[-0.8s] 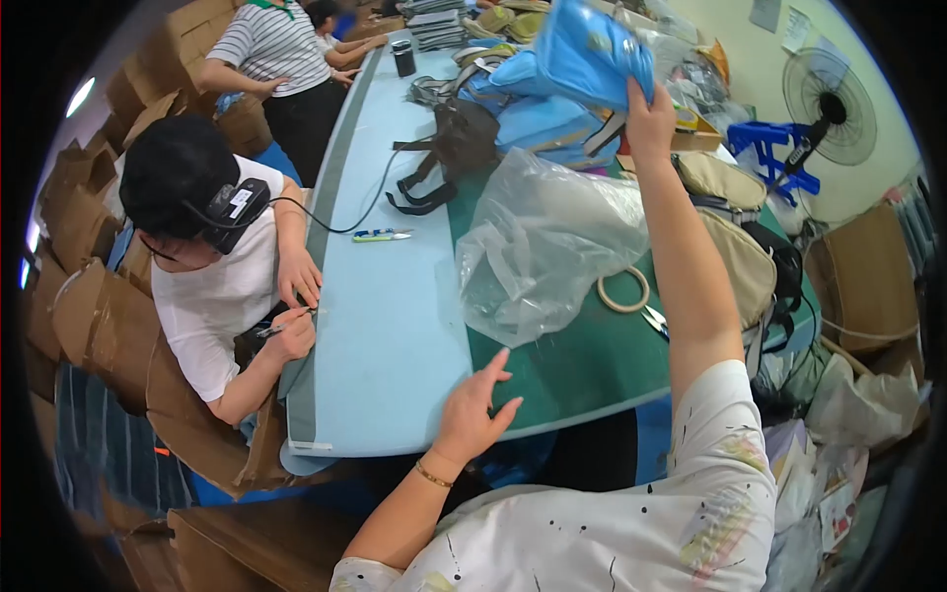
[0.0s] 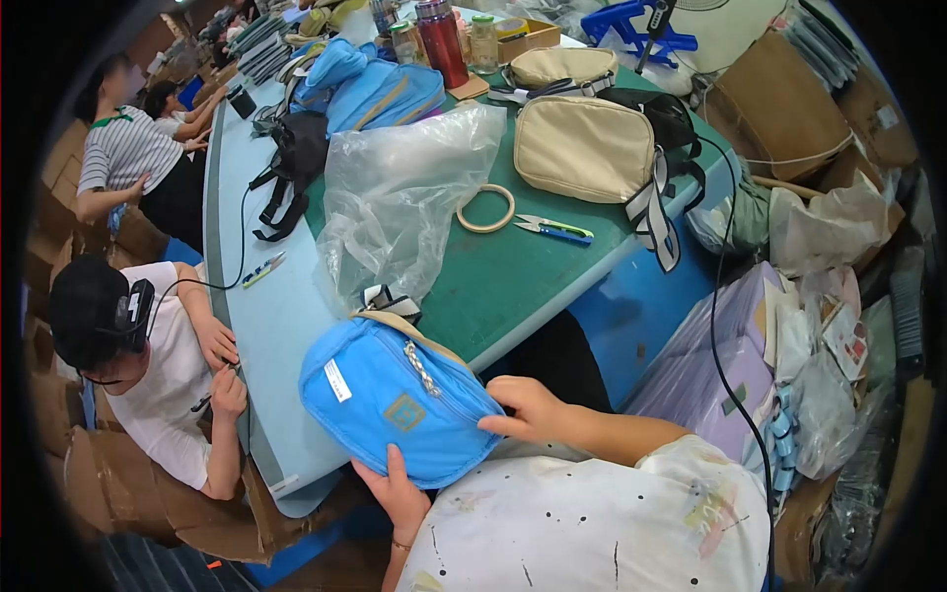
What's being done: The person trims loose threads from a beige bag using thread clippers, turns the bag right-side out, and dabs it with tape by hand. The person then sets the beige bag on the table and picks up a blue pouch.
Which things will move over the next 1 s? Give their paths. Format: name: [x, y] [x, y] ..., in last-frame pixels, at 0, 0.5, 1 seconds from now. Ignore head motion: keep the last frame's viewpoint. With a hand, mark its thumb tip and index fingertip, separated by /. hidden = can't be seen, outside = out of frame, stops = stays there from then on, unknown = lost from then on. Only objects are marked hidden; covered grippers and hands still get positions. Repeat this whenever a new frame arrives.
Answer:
blue zippered pouch: [397, 400] [424, 387] [443, 400]
left hand: [390, 449]/[358, 433] [401, 442]/[349, 410] [398, 446]/[365, 404]
right hand: [484, 431]/[489, 415] [553, 237]/[548, 221] [531, 369]/[512, 332]

